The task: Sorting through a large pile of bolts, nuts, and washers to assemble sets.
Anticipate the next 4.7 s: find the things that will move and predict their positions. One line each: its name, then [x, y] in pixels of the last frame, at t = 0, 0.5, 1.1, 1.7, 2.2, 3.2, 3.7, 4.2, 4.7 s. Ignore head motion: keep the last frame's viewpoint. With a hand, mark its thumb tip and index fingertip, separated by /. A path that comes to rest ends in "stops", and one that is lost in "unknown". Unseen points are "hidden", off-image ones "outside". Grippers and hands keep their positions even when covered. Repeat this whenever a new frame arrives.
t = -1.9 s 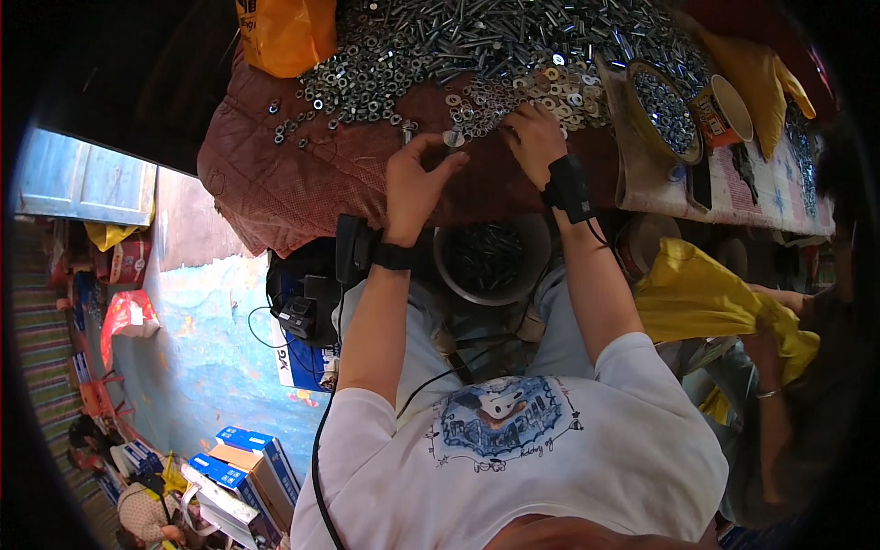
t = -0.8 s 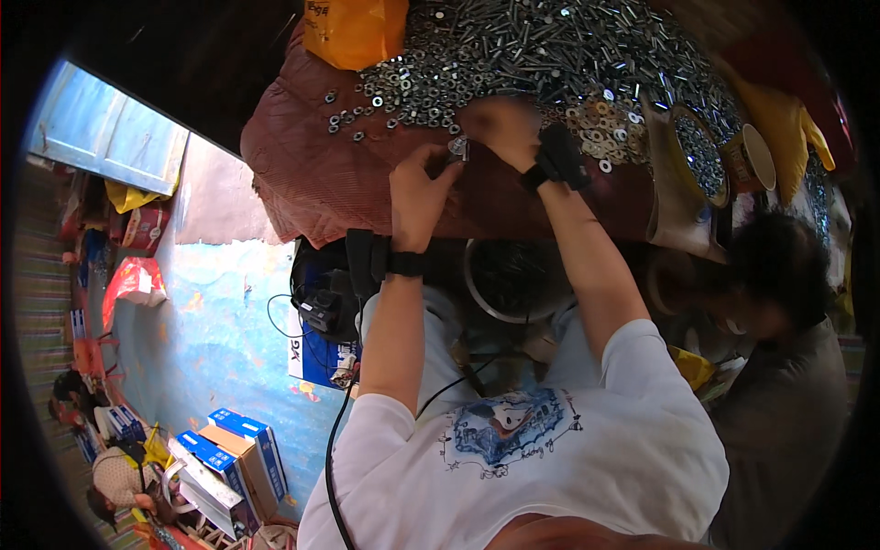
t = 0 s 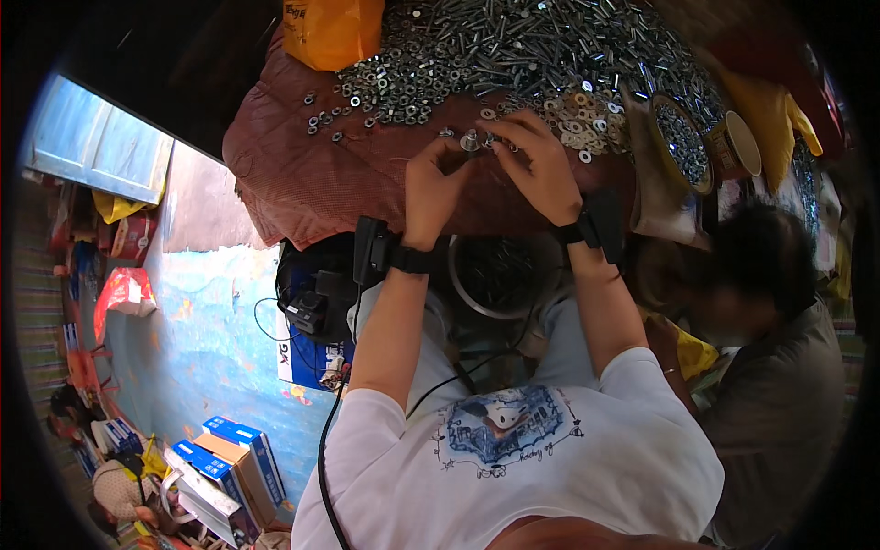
silver hex bolt: [469, 142] [494, 146] [515, 164] [493, 144] [492, 143] [525, 180] [527, 188] [527, 234] hidden
small hex nut: [488, 142] [525, 142] [527, 162] [501, 140] [513, 153] [536, 178] [541, 188] hidden hidden
left hand: [477, 161]/[472, 153] [502, 166]/[496, 157] [508, 174]/[503, 153] [496, 161]/[486, 146] [500, 158]/[487, 144] [508, 192]/[512, 174] [511, 195]/[518, 178] [468, 103]/[451, 92] [449, 100]/[438, 94]
right hand: [495, 147]/[484, 126] [537, 152]/[531, 126] [538, 157]/[537, 148] [560, 140]/[546, 126] [559, 152]/[550, 133] [543, 192]/[547, 174] [542, 198]/[546, 183] [547, 218]/[550, 212] [570, 153]/[573, 150]

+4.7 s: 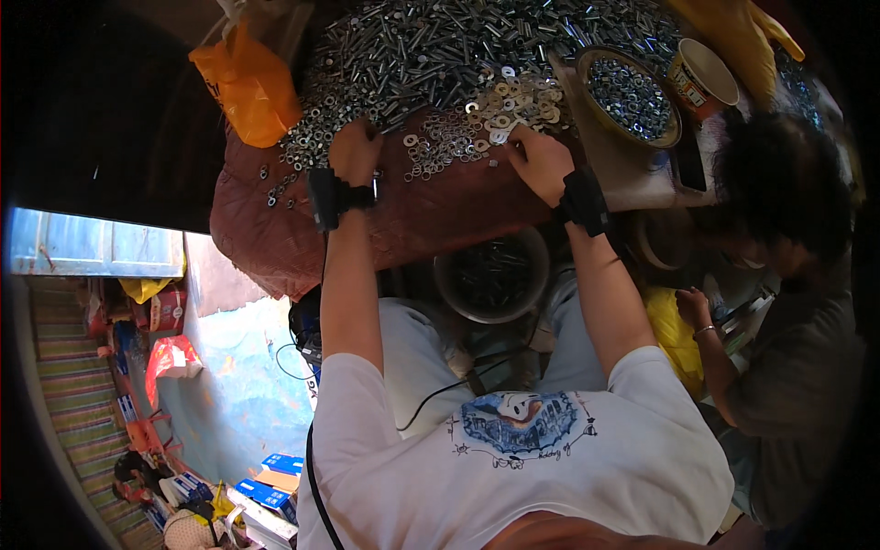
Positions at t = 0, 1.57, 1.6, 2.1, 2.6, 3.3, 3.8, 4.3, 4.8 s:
silver hex bolt: hidden [430, 171] [430, 171] [442, 176] [454, 209] [431, 308] [338, 339] [361, 333] [379, 303]
left hand: [381, 134]/[371, 131] [428, 191]/[423, 179] [429, 191]/[424, 179] [430, 198]/[428, 183] [431, 224]/[434, 208] [417, 313]/[416, 295] [354, 349]/[344, 339] [375, 342]/[364, 337] [391, 314]/[381, 306]
right hand: [506, 149]/[512, 143] [523, 70]/[524, 57] [522, 68]/[523, 56] [463, 166]/[461, 150] [473, 217]/[463, 199] [426, 328]/[440, 306] [498, 370]/[498, 361] [468, 160]/[462, 143] [465, 139]/[462, 132]

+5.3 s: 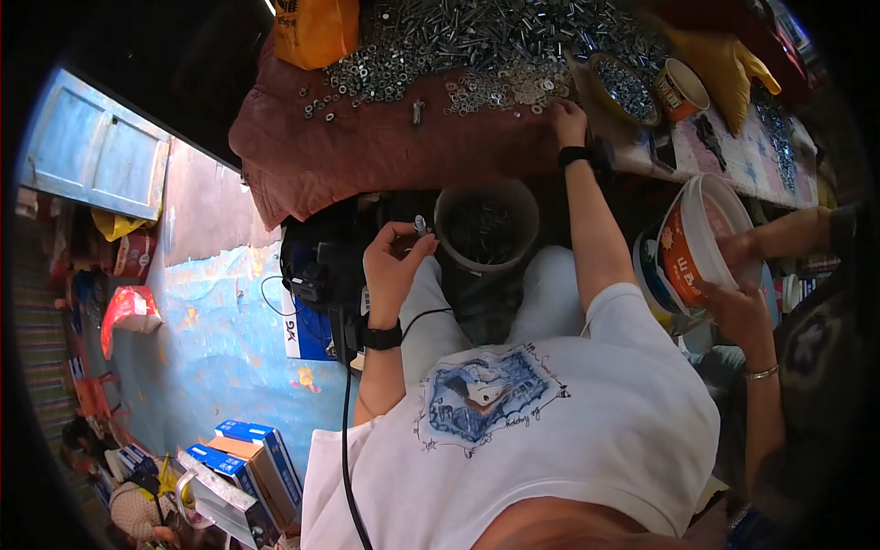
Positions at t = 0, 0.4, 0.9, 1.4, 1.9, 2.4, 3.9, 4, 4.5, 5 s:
silver hex bolt: [419, 225] [419, 233] [460, 249] [448, 251] [456, 259] [462, 265] [405, 225] [404, 228] [427, 249] [425, 242]
small hex nut: hidden hidden hidden hidden hidden hidden [400, 165] [411, 208] [444, 237] [439, 232]
left hand: [430, 238]/[421, 230] [427, 248]/[419, 240] [459, 267]/[455, 254] [453, 274]/[448, 263] [454, 279]/[448, 265] [461, 279]/[457, 266] [405, 250]/[393, 238] [407, 250]/[397, 237] [425, 263]/[417, 246] [420, 260]/[409, 245]
right hand: [555, 100]/[550, 96] [513, 121]/[516, 119] [476, 243]/[462, 226] [498, 243]/[494, 232] [488, 243]/[477, 227] [477, 259]/[451, 243] [408, 175]/[397, 159] [419, 215]/[406, 197] [453, 246]/[442, 228] [484, 214]/[461, 200]

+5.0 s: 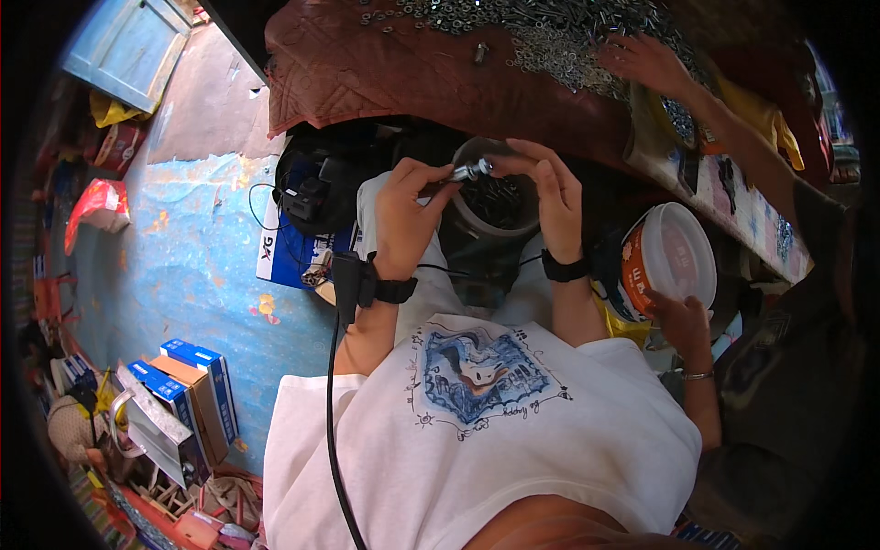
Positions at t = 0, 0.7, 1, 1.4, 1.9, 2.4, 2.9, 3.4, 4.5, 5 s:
silver hex bolt: [466, 172] [492, 147] [494, 144] [496, 137] [514, 152] hidden hidden hidden hidden hidden
small hex nut: [484, 166] [502, 141] [501, 138] [503, 132] [524, 152] hidden hidden hidden hidden hidden
left hand: [454, 189]/[449, 170] [484, 166]/[474, 150] [483, 161]/[472, 149] [491, 155]/[482, 143] [502, 159]/[504, 144] [515, 126]/[517, 116] [488, 111]/[488, 105] [481, 92]/[482, 91] [494, 90]/[493, 85] [496, 85]/[496, 81]
right hand: [545, 159]/[519, 140] [547, 170]/[532, 137] [547, 173]/[541, 139] [545, 170]/[547, 141] [524, 160]/[527, 150] [544, 40]/[548, 31] [536, 16]/[541, 11] [498, 93]/[507, 87] [519, 35]/[515, 28] [521, 39]/[522, 25]

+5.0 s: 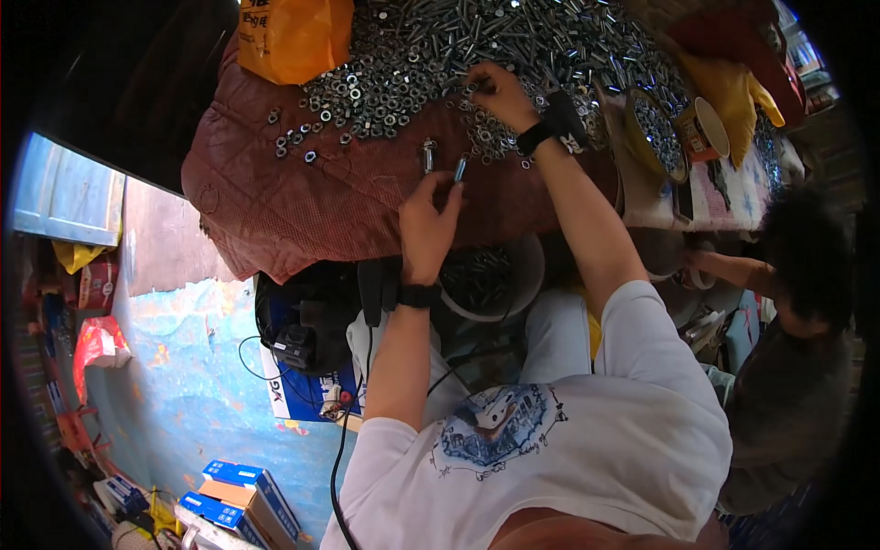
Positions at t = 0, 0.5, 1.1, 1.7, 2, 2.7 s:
silver hex bolt: [459, 170] [465, 167] [487, 176] [489, 172] [494, 173] [483, 172]
left hand: [457, 187]/[455, 179] [461, 185]/[458, 176] [472, 188]/[467, 167] [489, 190]/[481, 173] [492, 191]/[485, 175] [484, 191]/[476, 179]
right hand: [469, 99]/[465, 81] [505, 72]/[505, 63] [478, 188]/[479, 170] [574, 134]/[572, 125] [550, 147]/[551, 142] [523, 154]/[521, 142]

